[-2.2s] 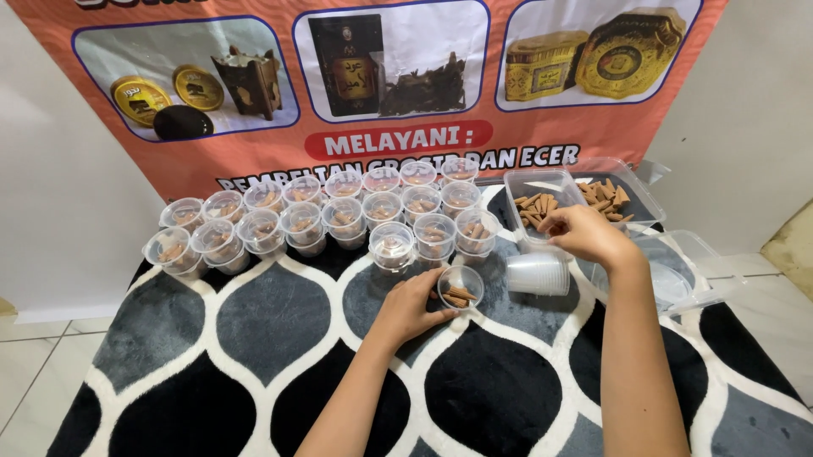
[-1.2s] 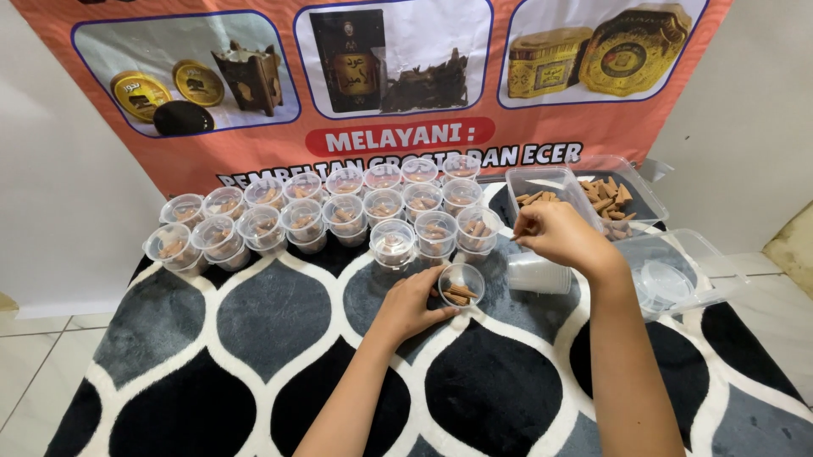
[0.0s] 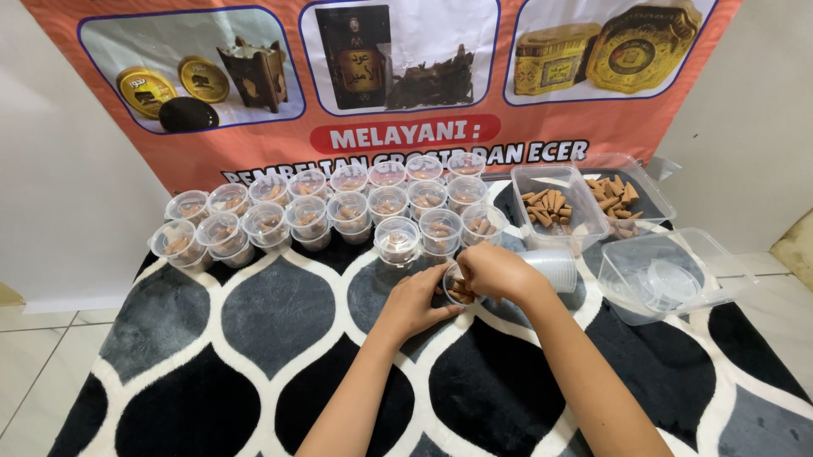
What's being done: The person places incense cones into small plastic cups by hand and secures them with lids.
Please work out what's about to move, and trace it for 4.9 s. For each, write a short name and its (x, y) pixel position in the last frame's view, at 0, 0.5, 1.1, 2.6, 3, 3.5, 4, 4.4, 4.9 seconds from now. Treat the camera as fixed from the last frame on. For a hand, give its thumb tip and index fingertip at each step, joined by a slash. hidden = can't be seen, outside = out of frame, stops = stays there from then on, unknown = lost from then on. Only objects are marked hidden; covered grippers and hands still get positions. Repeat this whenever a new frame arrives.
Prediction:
round clear plastic lid: (671, 281) (671, 281) (671, 281) (661, 223) (545, 238) (462, 279) (464, 279) (462, 279) (456, 280)
left hand: (460, 312)/(451, 265) (457, 313)/(450, 266) (461, 310)/(452, 264) (460, 309)/(451, 264) (460, 310)/(452, 271) (459, 311)/(446, 267) (460, 309)/(449, 265) (433, 269)/(446, 260) (443, 268)/(449, 264)
right hand: (469, 289)/(474, 286) (526, 246)/(527, 256) (648, 265)/(636, 259) (692, 215)/(681, 207) (548, 230)/(544, 237) (479, 268)/(479, 267) (479, 272)/(477, 263) (479, 271)/(478, 265) (461, 268)/(459, 260)

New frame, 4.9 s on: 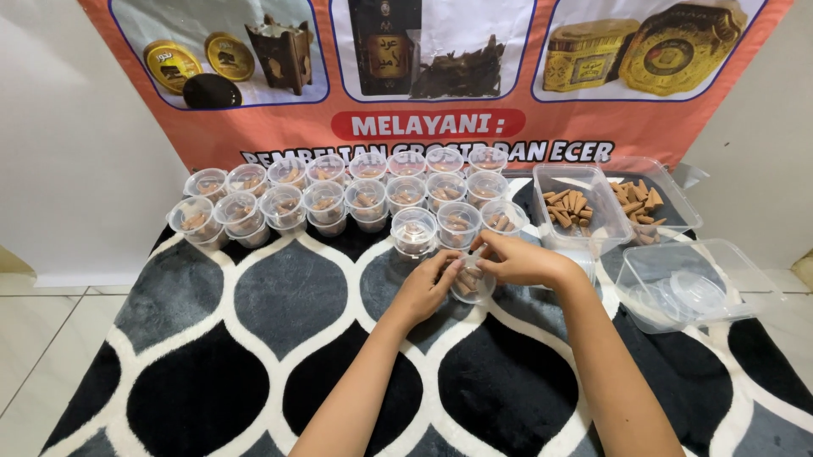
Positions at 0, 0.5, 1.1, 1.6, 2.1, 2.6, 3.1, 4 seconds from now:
right hand: (478, 264)/(475, 255) (468, 266)/(465, 265) (470, 255)/(462, 259) (466, 258)/(459, 257) (468, 256)/(456, 257) (508, 252)/(484, 247) (474, 255)/(467, 262) (465, 253)/(457, 266)

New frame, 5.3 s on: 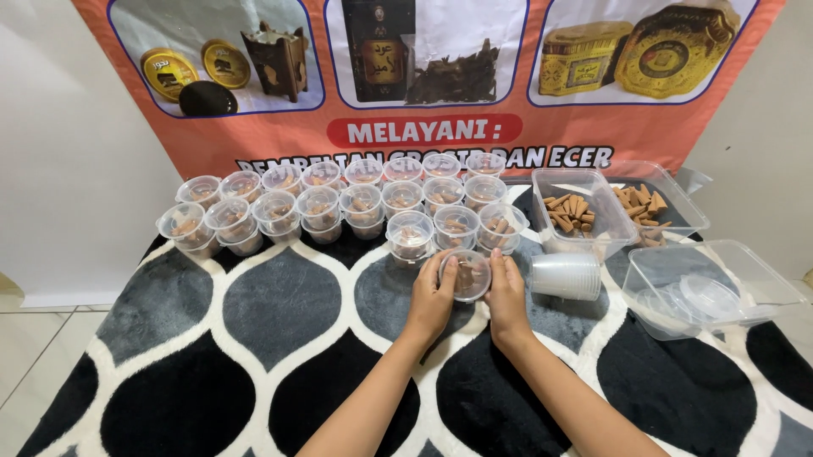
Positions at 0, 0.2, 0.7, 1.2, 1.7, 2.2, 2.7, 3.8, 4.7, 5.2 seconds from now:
left hand: (453, 256)/(457, 250) (453, 256)/(460, 253) (460, 257)/(466, 254) (461, 259)/(465, 265) (477, 269)/(461, 259) (457, 257)/(453, 258) (460, 257)/(458, 258) (464, 256)/(461, 262) (460, 257)/(460, 255) (462, 259)/(466, 260)
right hand: (493, 249)/(476, 262) (495, 248)/(480, 265) (465, 256)/(460, 264) (467, 254)/(462, 264) (500, 251)/(474, 250) (499, 250)/(477, 250) (469, 256)/(464, 259) (463, 254)/(456, 266) (502, 254)/(483, 261) (471, 256)/(468, 261)

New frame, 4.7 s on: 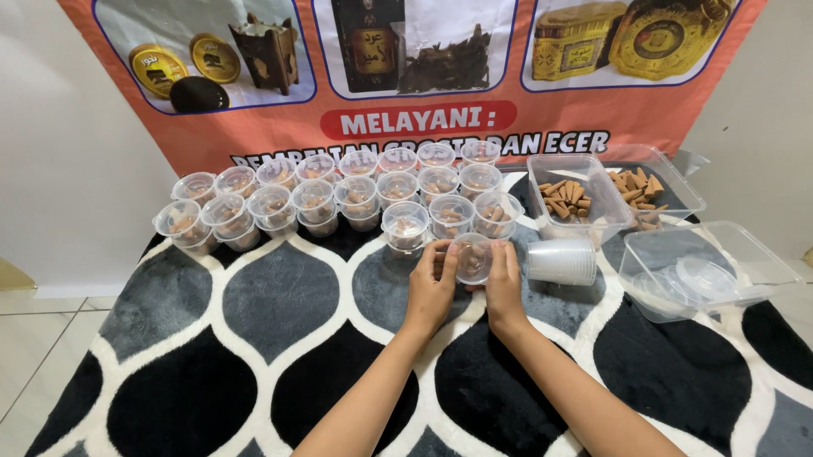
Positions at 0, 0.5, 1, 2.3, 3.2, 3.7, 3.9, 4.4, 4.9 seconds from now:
small clear plastic cup: (471, 263) (463, 277) (462, 278) (462, 279) (463, 278) (462, 277) (468, 267) (460, 267) (460, 273)
round clear plastic lid: (471, 258) (463, 267) (462, 267) (462, 268) (463, 268) (462, 270) (469, 262) (458, 264) (457, 267)
right hand: (497, 242)/(479, 249) (466, 245)/(464, 250) (460, 244)/(457, 251) (469, 245)/(464, 256) (469, 246)/(464, 256) (479, 244)/(466, 256) (499, 241)/(474, 251) (489, 242)/(469, 249) (470, 244)/(463, 252)

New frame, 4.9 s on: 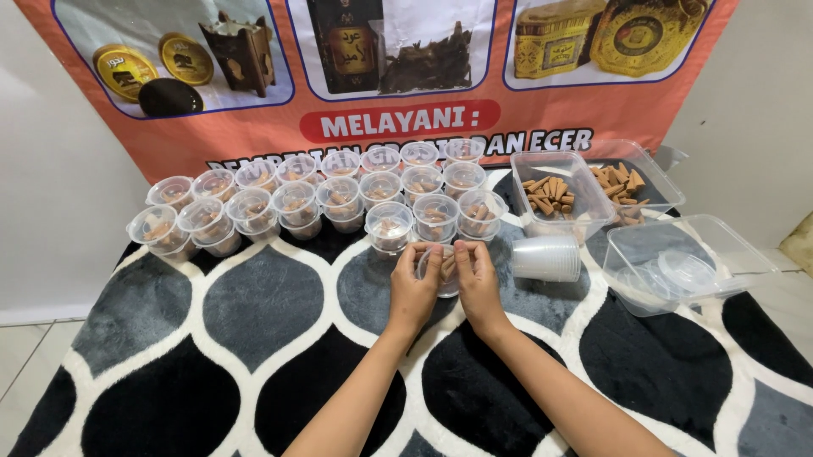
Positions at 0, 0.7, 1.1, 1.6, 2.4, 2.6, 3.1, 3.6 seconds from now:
small clear plastic cup: (446, 273) (444, 273) (441, 279) (434, 289) (379, 295) (351, 280) (342, 253) (347, 248)
round clear plastic lid: (443, 267) (443, 270) (441, 274) (434, 286) (379, 289) (351, 273) (342, 247) (346, 241)
left hand: (443, 247)/(440, 249) (448, 245)/(443, 252) (464, 320)/(432, 269) (452, 327)/(433, 267) (385, 330)/(368, 282) (363, 308)/(339, 265) (361, 273)/(326, 239) (361, 266)/(330, 234)
right hand: (455, 243)/(449, 251) (463, 243)/(453, 261) (457, 247)/(451, 272) (441, 260)/(439, 282) (442, 255)/(431, 284) stops

